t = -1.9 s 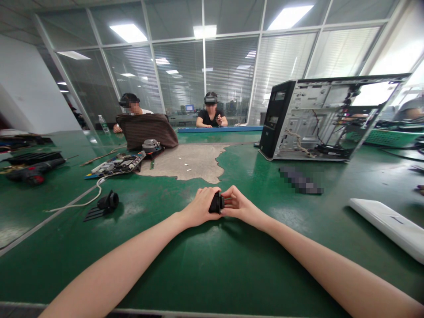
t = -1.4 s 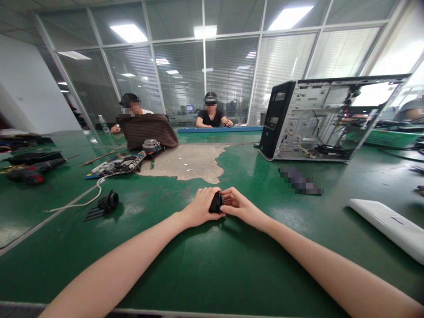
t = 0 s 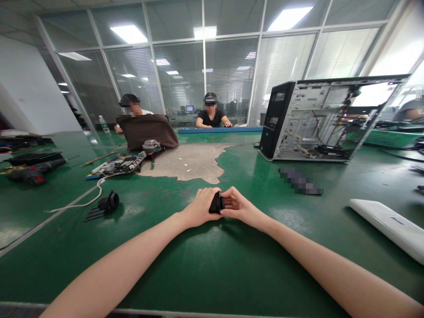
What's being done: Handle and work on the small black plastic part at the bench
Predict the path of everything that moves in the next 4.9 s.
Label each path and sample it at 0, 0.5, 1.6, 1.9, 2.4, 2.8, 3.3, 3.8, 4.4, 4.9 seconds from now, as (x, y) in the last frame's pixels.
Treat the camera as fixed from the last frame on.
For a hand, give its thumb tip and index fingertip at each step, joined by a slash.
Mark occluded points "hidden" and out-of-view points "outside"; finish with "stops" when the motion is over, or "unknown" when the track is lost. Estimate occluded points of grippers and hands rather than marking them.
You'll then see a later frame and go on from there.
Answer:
right hand: (222, 212)/(224, 199) (222, 210)/(222, 198) (221, 211)/(222, 197) (222, 204)/(222, 198) (221, 206)/(224, 197) (219, 209)/(224, 201) (222, 199)/(220, 200) (222, 201)/(221, 200) (222, 203)/(221, 200) (222, 206)/(220, 201)

